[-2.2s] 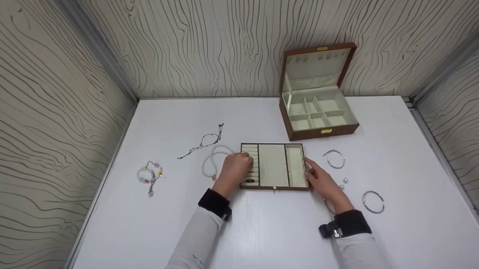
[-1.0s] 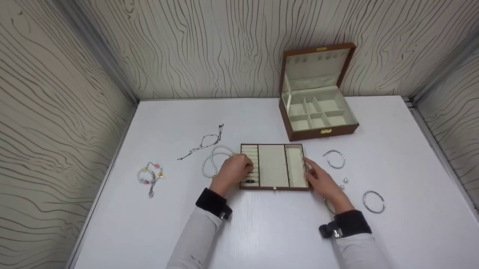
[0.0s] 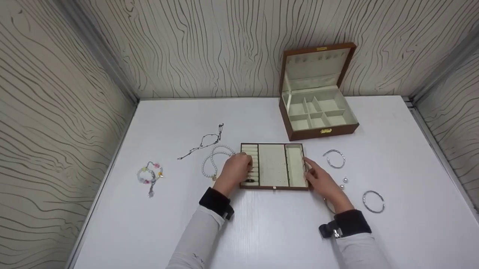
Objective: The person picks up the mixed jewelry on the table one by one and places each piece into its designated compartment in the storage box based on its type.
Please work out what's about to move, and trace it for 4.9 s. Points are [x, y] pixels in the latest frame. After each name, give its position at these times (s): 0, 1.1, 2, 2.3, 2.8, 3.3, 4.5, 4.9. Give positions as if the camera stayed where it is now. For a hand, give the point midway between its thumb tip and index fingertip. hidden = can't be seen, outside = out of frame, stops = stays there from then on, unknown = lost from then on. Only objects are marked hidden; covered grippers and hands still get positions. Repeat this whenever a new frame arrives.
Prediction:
pearl stud earring: [342, 186] [342, 186] [342, 186] [342, 186] [342, 186] [343, 186] [330, 181] [308, 178]
left hand: [255, 174] [247, 168] [247, 173] stops
right hand: [310, 171] [310, 171] [311, 171] [315, 173] [353, 175] [347, 192] [330, 189] [312, 185]

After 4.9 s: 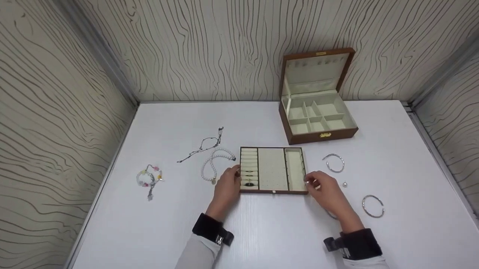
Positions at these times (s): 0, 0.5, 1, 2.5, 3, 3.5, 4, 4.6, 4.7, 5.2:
pearl stud earring: [308, 182] [287, 181] [269, 181] [263, 185] stops
right hand: [311, 189] [290, 188] [273, 188] [268, 192] [292, 187] [334, 179] [336, 184] [347, 189] [348, 190] [347, 194]

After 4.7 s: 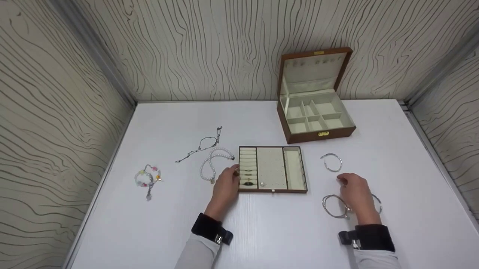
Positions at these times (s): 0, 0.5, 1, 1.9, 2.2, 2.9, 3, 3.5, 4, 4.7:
pearl stud earring: [342, 183] [341, 183] [334, 178] [280, 178] [271, 179] [268, 181] [267, 182] [266, 184] [247, 153] [247, 153]
right hand: [346, 188] [345, 192] [337, 185] [285, 185] [277, 185] [273, 187] [272, 188] [271, 189] [282, 184] [315, 190]

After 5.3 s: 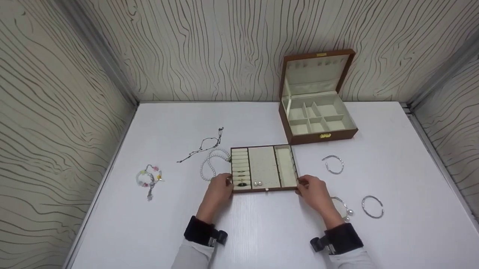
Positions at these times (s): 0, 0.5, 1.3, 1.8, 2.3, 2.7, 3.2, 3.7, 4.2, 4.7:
brown jewelry tray with cream lining: [263, 168] [258, 156] [255, 142] [255, 142] [255, 142] [255, 142] [251, 144] stops
brown jewelry box with lid: [317, 116] [317, 116] [317, 116] [317, 116] [318, 118] [319, 125] [316, 133] [317, 143] [319, 147] [319, 147]
left hand: [237, 186] [233, 175] [230, 162] [229, 162] [230, 162] [230, 162] [226, 164] [223, 165] [225, 168] [246, 161]
right hand: [304, 190] [297, 176] [291, 162] [303, 152] [311, 148] [311, 158] [305, 166] [307, 178] [313, 183] [351, 188]

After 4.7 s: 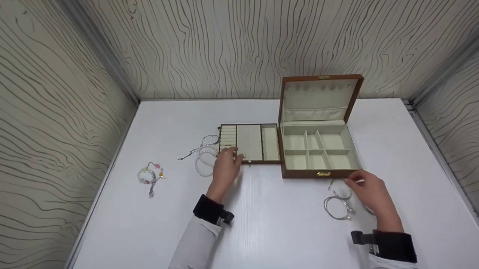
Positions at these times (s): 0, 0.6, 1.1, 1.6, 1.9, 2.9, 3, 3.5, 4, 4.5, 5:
open silver bangle: [340, 189] [339, 188] [340, 187] [343, 186] [343, 186] [305, 153] [302, 154] [295, 159] stops
left hand: [246, 158] [280, 166] [290, 169] stops
right hand: [351, 185] [345, 197] [344, 198] [347, 193] [346, 192] [309, 155] [306, 156] [298, 162] [298, 164] stops

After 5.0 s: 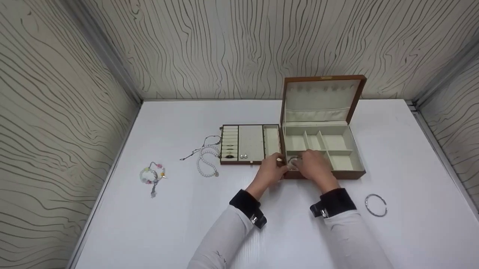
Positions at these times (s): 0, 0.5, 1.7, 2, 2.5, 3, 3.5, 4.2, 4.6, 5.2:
silver bangle with ball charms: [339, 209] [339, 209] [337, 209] [337, 208] [332, 200] [329, 185] [326, 163] [309, 139] [297, 139] [295, 143]
right hand: [303, 167] [345, 173] [348, 209] [347, 207] [343, 200] [341, 187] [342, 166] [321, 146] [309, 143] [304, 143]

